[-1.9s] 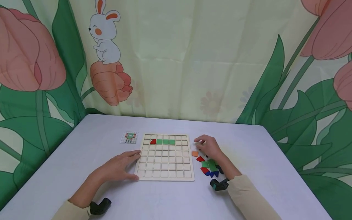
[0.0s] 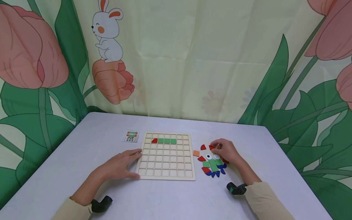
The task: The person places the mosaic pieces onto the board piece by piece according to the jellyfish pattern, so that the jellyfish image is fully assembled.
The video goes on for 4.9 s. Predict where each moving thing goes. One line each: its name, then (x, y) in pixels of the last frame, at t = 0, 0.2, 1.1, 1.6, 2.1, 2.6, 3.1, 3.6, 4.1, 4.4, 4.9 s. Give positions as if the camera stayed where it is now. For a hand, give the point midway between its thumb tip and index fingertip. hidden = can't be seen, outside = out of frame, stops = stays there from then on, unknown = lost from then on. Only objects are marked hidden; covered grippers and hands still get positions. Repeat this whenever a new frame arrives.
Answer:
red quarter-circle piece: (211, 147) (210, 147) (196, 144) (186, 144) (182, 143) stops
right hand: (213, 148) (211, 148) (197, 145) (187, 145) (183, 144) (180, 143) (187, 145) (202, 148) (197, 154) (197, 155) (195, 152)

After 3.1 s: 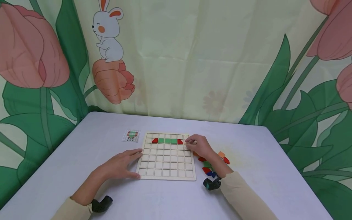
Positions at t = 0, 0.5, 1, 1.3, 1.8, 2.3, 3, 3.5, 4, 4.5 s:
orange square piece: (196, 155) (196, 155) (196, 153) (196, 154) (195, 151) (183, 148) (180, 147) stops
right hand: (187, 145) (202, 148) (198, 154) (198, 155) (196, 152) (186, 150) (182, 148) (197, 148) (213, 152) (219, 157)

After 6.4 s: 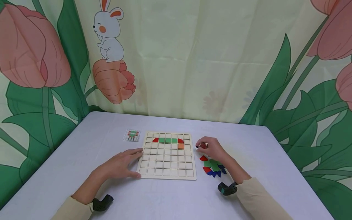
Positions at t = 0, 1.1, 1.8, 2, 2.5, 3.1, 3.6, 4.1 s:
white round eye piece: (197, 147) (184, 146) (178, 145) (175, 146) stops
right hand: (198, 149) (185, 147) (179, 147) (177, 147) (178, 147) (198, 148) (207, 152) (212, 155)

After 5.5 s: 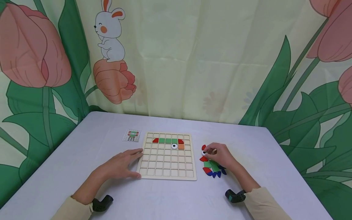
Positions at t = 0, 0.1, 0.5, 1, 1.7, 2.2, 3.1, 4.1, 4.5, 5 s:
white round eye piece: (205, 153) (202, 152) (195, 150) (186, 147) (180, 146) (176, 145) (166, 144) (161, 145) stops
right hand: (205, 154) (203, 154) (196, 152) (187, 150) (181, 148) (178, 146) (168, 145) (162, 147) (168, 144) (177, 145)

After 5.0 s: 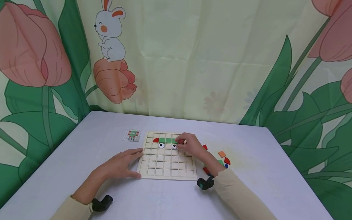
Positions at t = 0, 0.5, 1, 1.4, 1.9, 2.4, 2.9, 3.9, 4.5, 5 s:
orange square piece: (222, 154) (222, 154) (222, 154) (222, 154) (222, 154) (220, 154) (219, 154) (204, 150) (191, 148) (182, 147)
right hand: (177, 145) (188, 146) (201, 148) (211, 149) (221, 152) (222, 155) (221, 154) (205, 151) (192, 149) (184, 149)

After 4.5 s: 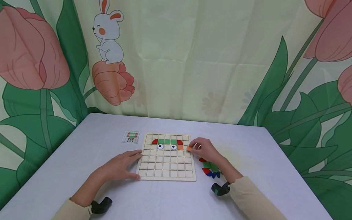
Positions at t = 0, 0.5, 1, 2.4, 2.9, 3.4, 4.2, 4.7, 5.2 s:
orange square piece: (190, 149) (181, 147) (176, 147) (161, 146) (155, 147) stops
right hand: (191, 150) (183, 149) (178, 148) (163, 148) (157, 148) (155, 148) (167, 148) (176, 148) (186, 148)

